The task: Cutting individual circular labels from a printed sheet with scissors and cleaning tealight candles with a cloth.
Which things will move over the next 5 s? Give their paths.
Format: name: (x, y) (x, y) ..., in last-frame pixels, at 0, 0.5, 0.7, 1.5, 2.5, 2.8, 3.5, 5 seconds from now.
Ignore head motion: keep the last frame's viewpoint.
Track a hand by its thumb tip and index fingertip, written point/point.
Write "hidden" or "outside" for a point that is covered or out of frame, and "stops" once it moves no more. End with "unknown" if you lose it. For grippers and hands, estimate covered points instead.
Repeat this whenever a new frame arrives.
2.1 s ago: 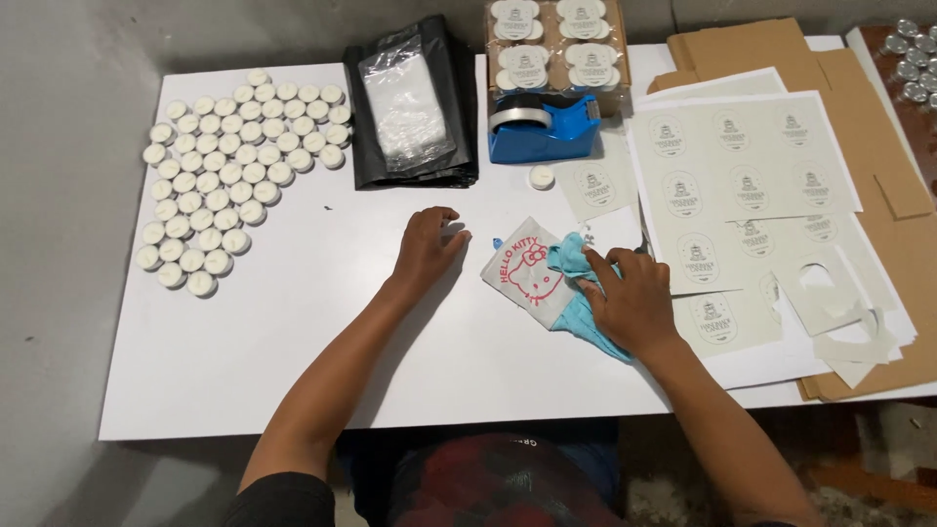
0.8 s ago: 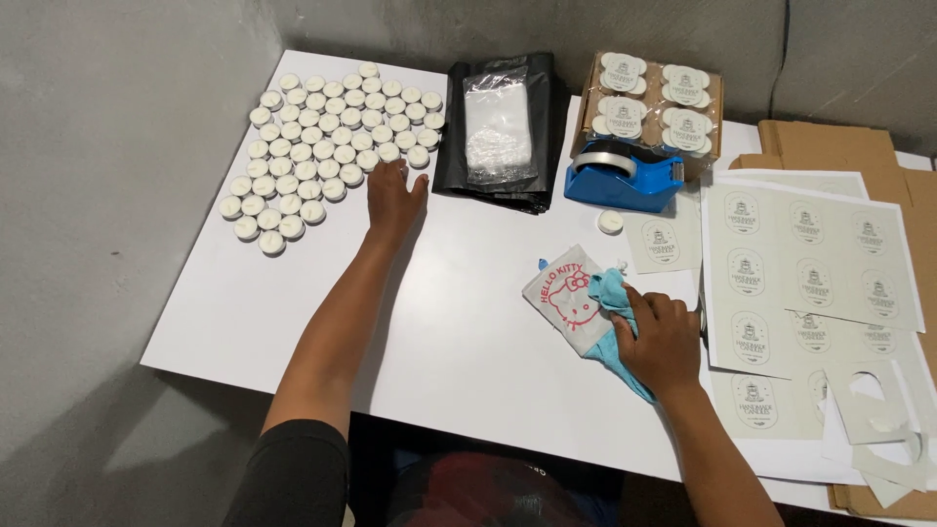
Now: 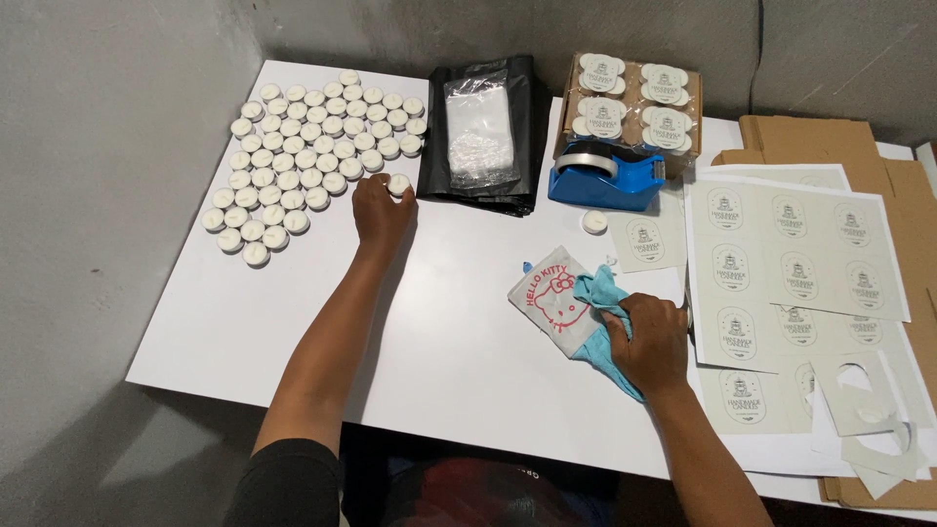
white tealight candle: (398, 184) (402, 234) (411, 241) (468, 257) (524, 284) (520, 294) (527, 304) (529, 289)
left hand: (405, 191)/(385, 180) (406, 244)/(391, 227) (415, 251)/(401, 234) (470, 267)/(460, 244) (523, 295)/(520, 270) (523, 301)/(521, 285) (526, 310)/(524, 285) (532, 292)/(532, 271)
right hand: (606, 315)/(621, 308) (603, 319)/(622, 318) (606, 321)/(623, 319) (647, 304)/(662, 317) (554, 306)/(545, 281) (533, 323)/(530, 288) (544, 338)/(536, 275) (542, 336)/(541, 274)

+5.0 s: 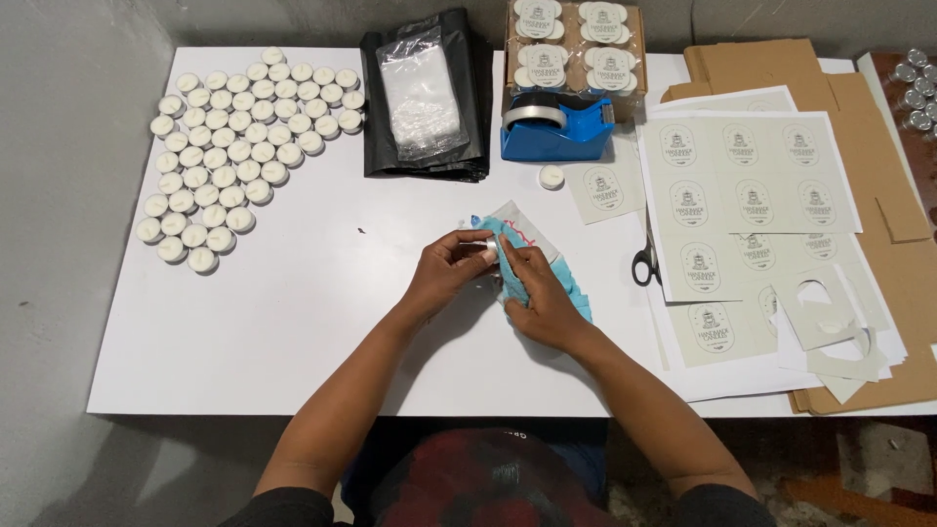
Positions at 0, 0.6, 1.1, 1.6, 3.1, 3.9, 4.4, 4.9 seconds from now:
white tealight candle: (490, 252) (490, 250) (494, 253) (483, 250) (467, 224) (524, 180) stops
left hand: (495, 255)/(492, 234) (494, 253)/(491, 232) (498, 253)/(495, 235) (485, 245)/(481, 239) (475, 237)/(460, 210) (526, 189)/(511, 158) (527, 194)/(509, 164) (403, 233)/(393, 219)
right hand: (512, 298)/(502, 236) (512, 277)/(504, 239) (514, 267)/(501, 230) (504, 280)/(490, 243) (570, 308)/(559, 284) (585, 328)/(575, 303) stops

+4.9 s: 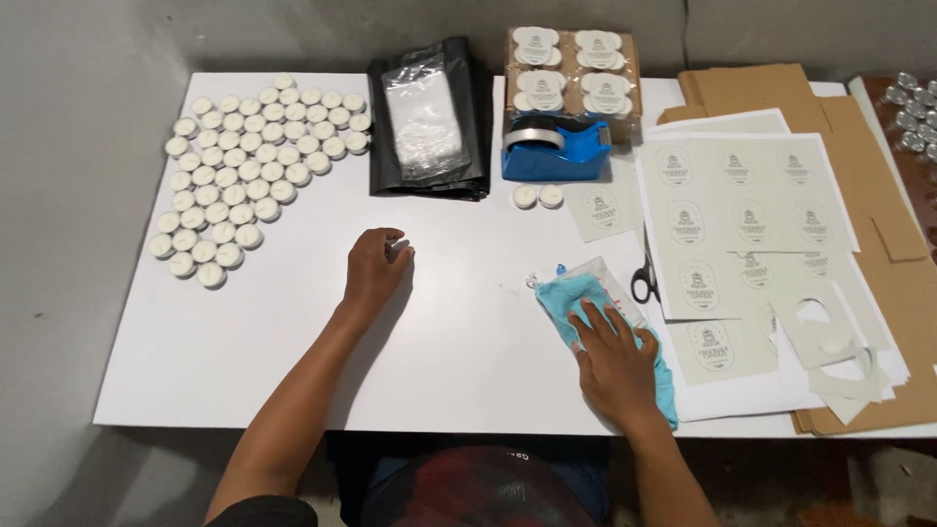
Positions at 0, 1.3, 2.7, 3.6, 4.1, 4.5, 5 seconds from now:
white tealight candle: (283, 192) (277, 193) (342, 243) (425, 250) (468, 257) (488, 266) (497, 270)
left hand: (407, 251)/(397, 237) (305, 196)/(275, 183) (364, 247)/(343, 231) (419, 262)/(403, 239) (457, 268)/(443, 246) (479, 276)/(467, 252) (492, 284)/(485, 258)
right hand: (578, 345)/(572, 321) (584, 347)/(574, 319) (566, 330)/(568, 315) (563, 315)/(560, 308) (568, 292)/(553, 311) (559, 289)/(555, 309) (553, 278)/(536, 292)

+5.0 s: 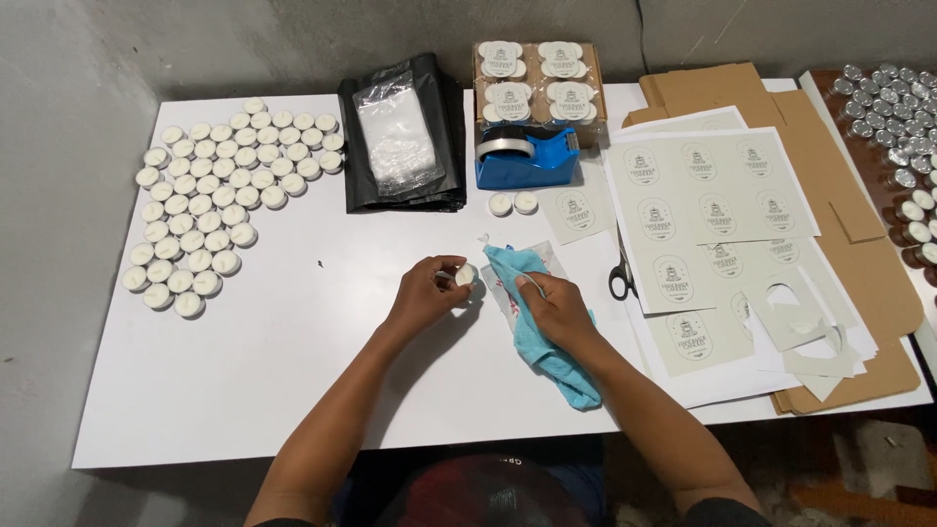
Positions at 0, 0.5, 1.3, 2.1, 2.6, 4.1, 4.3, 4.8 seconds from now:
white tealight candle: (464, 275) (472, 281) (473, 284) (483, 292) (484, 285) (472, 263) (483, 283) (491, 287)
left hand: (468, 291)/(459, 265) (477, 296)/(468, 275) (476, 302)/(469, 277) (479, 306)/(474, 270) (484, 297)/(485, 268) (481, 274)/(465, 256) (490, 287)/(477, 268) (493, 297)/(478, 272)
right hand: (528, 280)/(513, 295) (491, 304)/(480, 281) (489, 304)/(474, 280) (503, 284)/(483, 272) (503, 280)/(485, 270) (503, 291)/(487, 271) (497, 292)/(481, 267) (500, 283)/(481, 261)

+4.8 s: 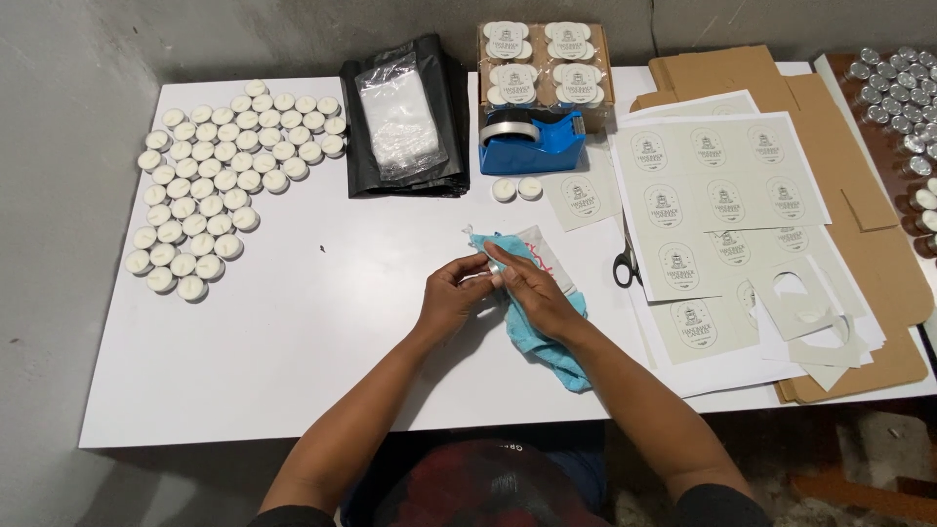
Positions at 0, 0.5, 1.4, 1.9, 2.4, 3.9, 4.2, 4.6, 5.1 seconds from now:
white tealight candle: (495, 272) (489, 263) (496, 226) (521, 215) (529, 210) stops
left hand: (497, 282)/(482, 257) (494, 271)/(478, 251) (502, 239)/(487, 210) (526, 226)/(514, 195) (536, 223)/(522, 188) (327, 243)/(300, 230) (308, 221)/(277, 207) (295, 188)/(258, 173) (293, 185)/(269, 181)
right hand: (505, 268)/(485, 246) (509, 270)/(495, 242) (552, 307)/(535, 291) (586, 302)/(569, 289) (589, 307)/(576, 293) (572, 317)/(559, 298) stops

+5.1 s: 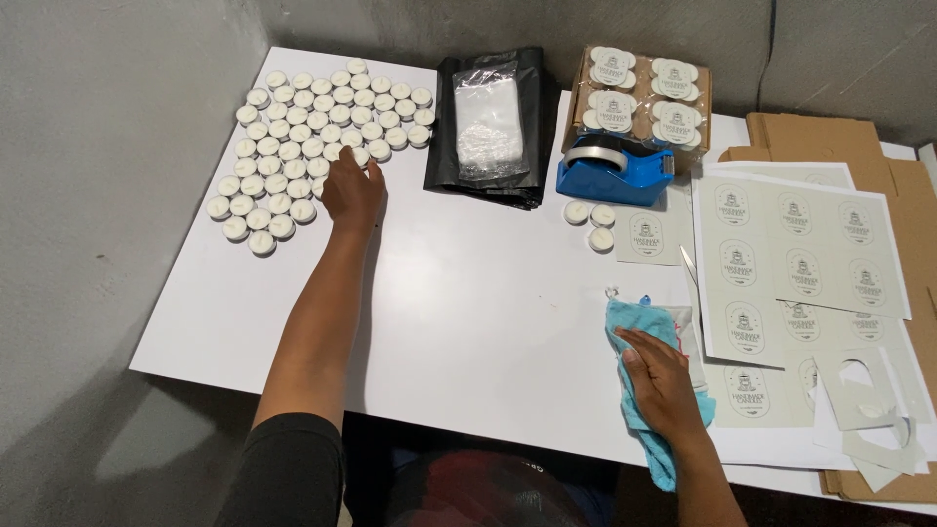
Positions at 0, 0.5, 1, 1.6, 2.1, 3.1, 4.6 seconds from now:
white tealight candle: (359, 157) (363, 172) (374, 194) (424, 213) (470, 233) (521, 270) (547, 297)
left hand: (370, 163)/(349, 156) (376, 177)/(351, 167) (386, 201)/(362, 189) (426, 223)/(408, 206) (472, 243)/(456, 219) (523, 282)/(512, 255) (544, 314)/(545, 288)
right hand: (628, 352)/(616, 332) (628, 352)/(617, 330) (625, 353)/(617, 330) (632, 346)/(616, 335) (640, 344)/(633, 362) (587, 312)/(583, 335) (563, 308)/(549, 287)

